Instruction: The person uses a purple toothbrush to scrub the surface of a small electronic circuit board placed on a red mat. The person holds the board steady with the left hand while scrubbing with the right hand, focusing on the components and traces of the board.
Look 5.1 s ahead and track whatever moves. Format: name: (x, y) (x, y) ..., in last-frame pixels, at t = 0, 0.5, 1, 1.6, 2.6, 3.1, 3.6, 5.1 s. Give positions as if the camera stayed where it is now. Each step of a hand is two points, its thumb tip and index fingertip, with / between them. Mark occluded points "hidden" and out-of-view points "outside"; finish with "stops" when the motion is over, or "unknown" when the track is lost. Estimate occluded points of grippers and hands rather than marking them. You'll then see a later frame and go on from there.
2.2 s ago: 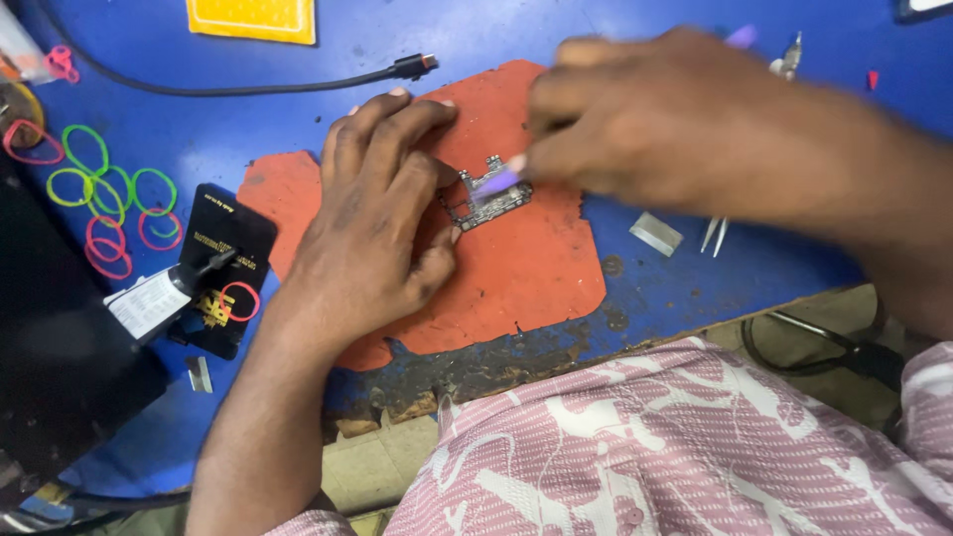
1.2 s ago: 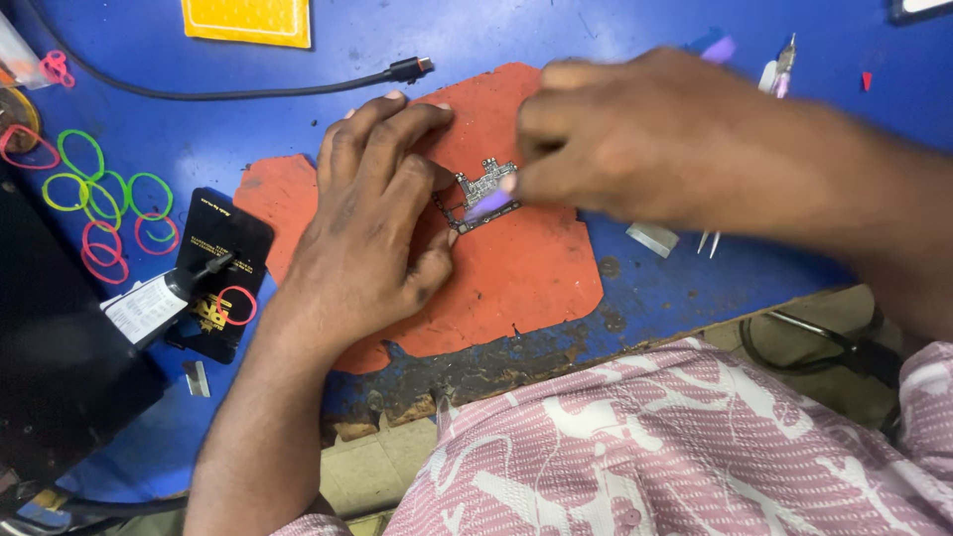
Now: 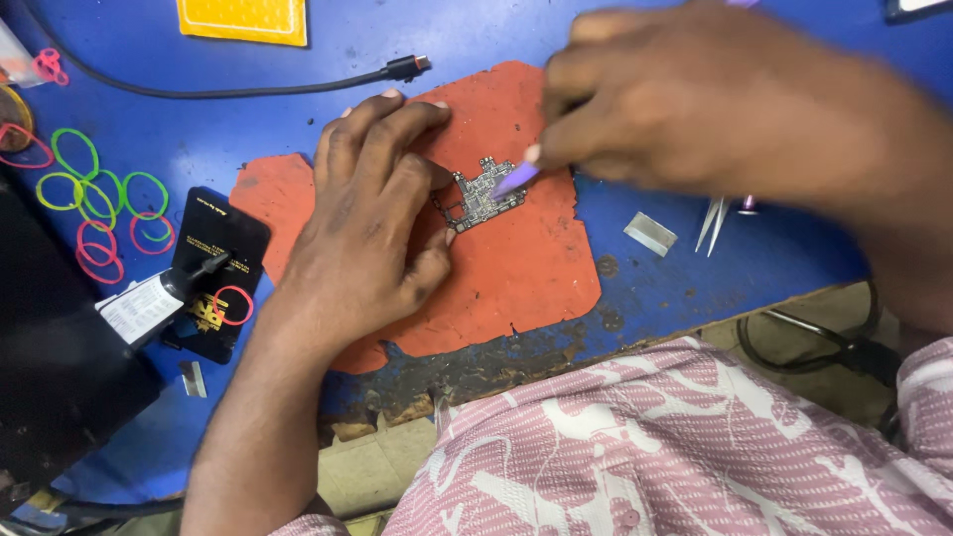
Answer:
purple toothbrush: (520, 176) (479, 205) (529, 165) (510, 168) (519, 161) (477, 187) (521, 159) (507, 187)
right hand: (592, 170)/(552, 156) (558, 199)/(525, 192) (583, 166)/(556, 151) (579, 163)/(533, 153) (587, 155)/(545, 142) (554, 195)/(540, 187) (589, 153)/(543, 144) (583, 183)/(548, 172)

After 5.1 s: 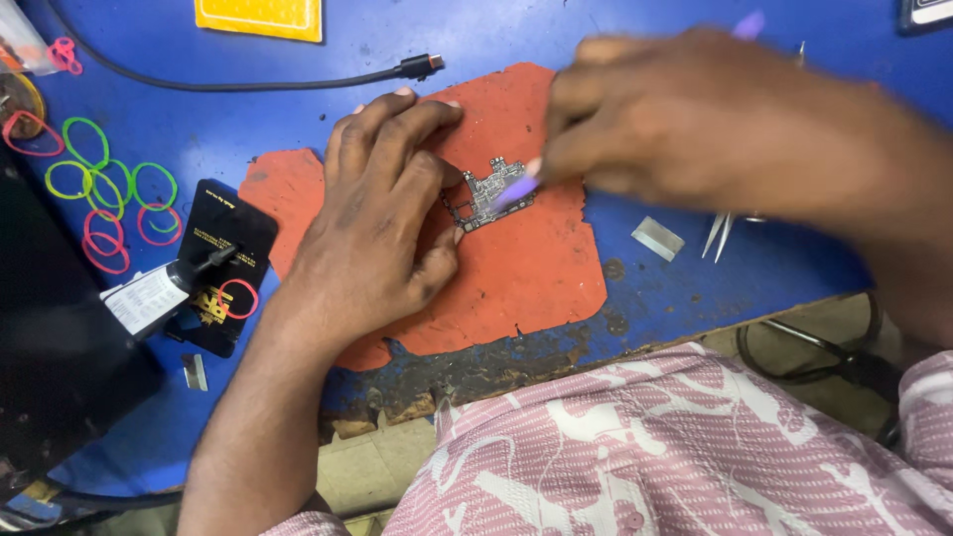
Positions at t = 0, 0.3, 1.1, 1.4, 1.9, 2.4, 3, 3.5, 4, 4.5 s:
purple toothbrush: (520, 189) (494, 201) (503, 174) (511, 171) (486, 190) (514, 172) (515, 184) (491, 185) (522, 182) (521, 178)
right hand: (595, 187)/(561, 176) (575, 198)/(550, 192) (572, 171)/(538, 163) (583, 171)/(540, 156) (556, 194)/(538, 186) (587, 171)/(549, 160) (591, 183)/(538, 168) (567, 185)/(544, 177) (597, 181)/(557, 166) (588, 174)/(554, 163)

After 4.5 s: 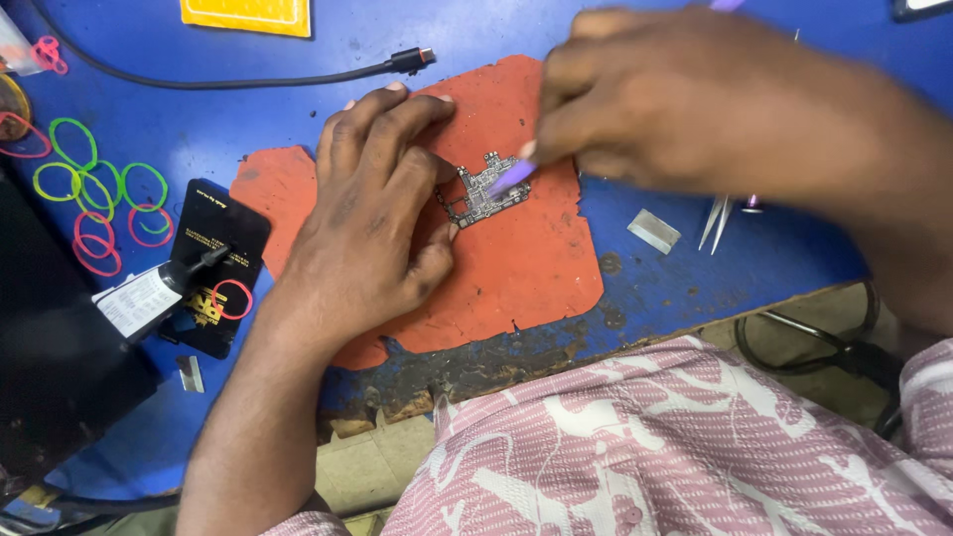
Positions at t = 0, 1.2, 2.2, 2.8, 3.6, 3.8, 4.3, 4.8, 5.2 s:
purple toothbrush: (515, 174) (520, 185) (521, 175) (490, 183) (509, 167) (506, 174) (484, 176) (510, 169) (517, 160)
right hand: (583, 169)/(549, 158) (594, 181)/(549, 170) (596, 178)/(540, 161) (568, 183)/(545, 175) (584, 171)/(543, 157) (583, 179)/(542, 168) (558, 183)/(541, 173) (579, 171)/(538, 153) (583, 153)/(547, 139)

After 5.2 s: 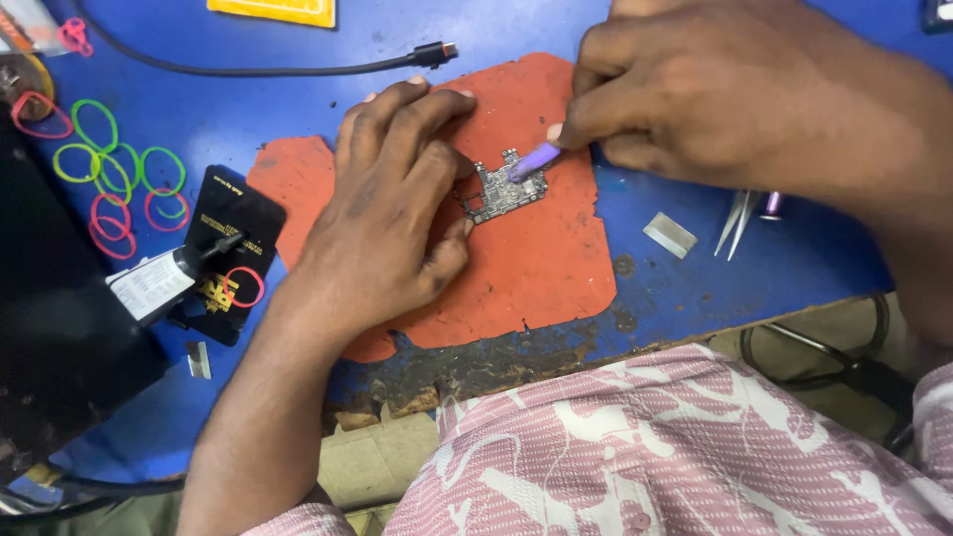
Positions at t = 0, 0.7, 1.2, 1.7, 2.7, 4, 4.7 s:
purple toothbrush: (538, 158) (531, 158) (496, 179) (515, 164) (508, 166) (498, 184) (508, 208)
right hand: (605, 153)/(569, 138) (600, 157)/(558, 141) (579, 187)/(548, 175) (601, 165)/(550, 150) (574, 180)/(551, 162) (576, 193)/(551, 181) (600, 207)/(569, 188)

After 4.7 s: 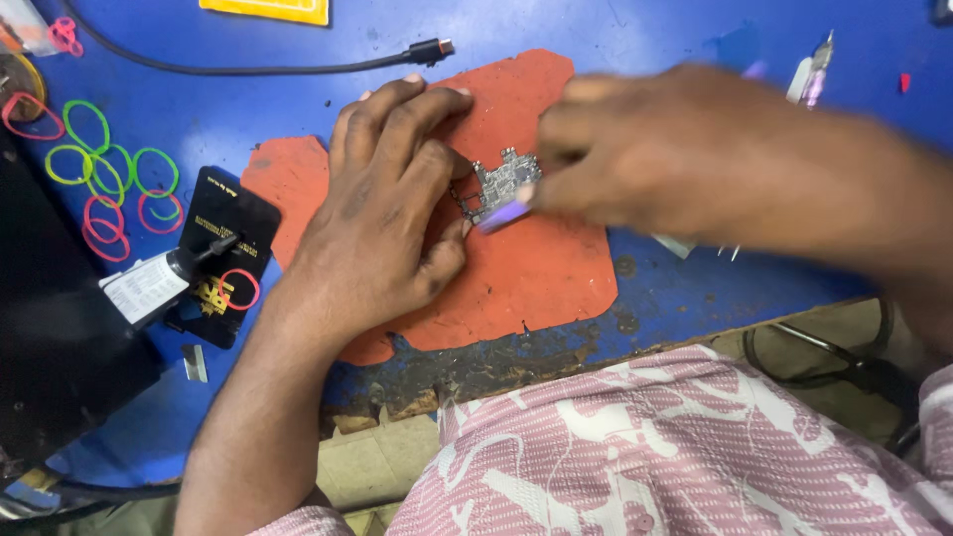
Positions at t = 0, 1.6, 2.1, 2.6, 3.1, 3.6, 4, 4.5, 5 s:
purple toothbrush: (509, 213) (444, 194) (447, 209) (447, 199) (443, 194) (436, 192) (443, 201) (448, 194) (438, 192)
left hand: (445, 226)/(451, 180) (381, 198)/(377, 195) (374, 208)/(391, 211) (374, 212)/(396, 204) (379, 210)/(404, 195) (384, 209)/(408, 191) (378, 223)/(405, 194) (388, 216)/(413, 195) (380, 216)/(399, 202)
right hand: (602, 212)/(571, 193) (873, 34)/outside (849, 51)/(854, 22) (614, 79)/(603, 65) (673, 48)/(656, 37) (636, 108)/(616, 88) (609, 137)/(579, 119) (602, 139)/(570, 123) (561, 77)/(570, 72)

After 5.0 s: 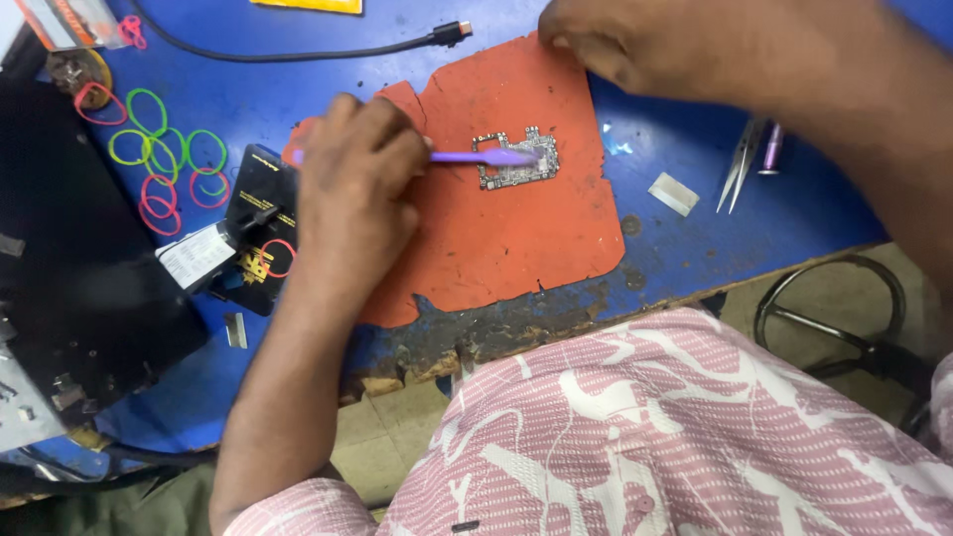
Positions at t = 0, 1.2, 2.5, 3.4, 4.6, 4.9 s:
purple toothbrush: (453, 156) (436, 151) (472, 159) (482, 154) (462, 165) (457, 162)
left hand: (401, 181)/(419, 165) (390, 181)/(399, 167) (418, 186)/(436, 157) (436, 178)/(444, 162) (411, 192)/(427, 163) (413, 189)/(428, 165)
right hand: (561, 45)/(569, 41) (564, 184)/(541, 113) (574, 177)/(533, 118) (572, 173)/(529, 116) (580, 130)/(534, 122) (572, 135)/(529, 121)

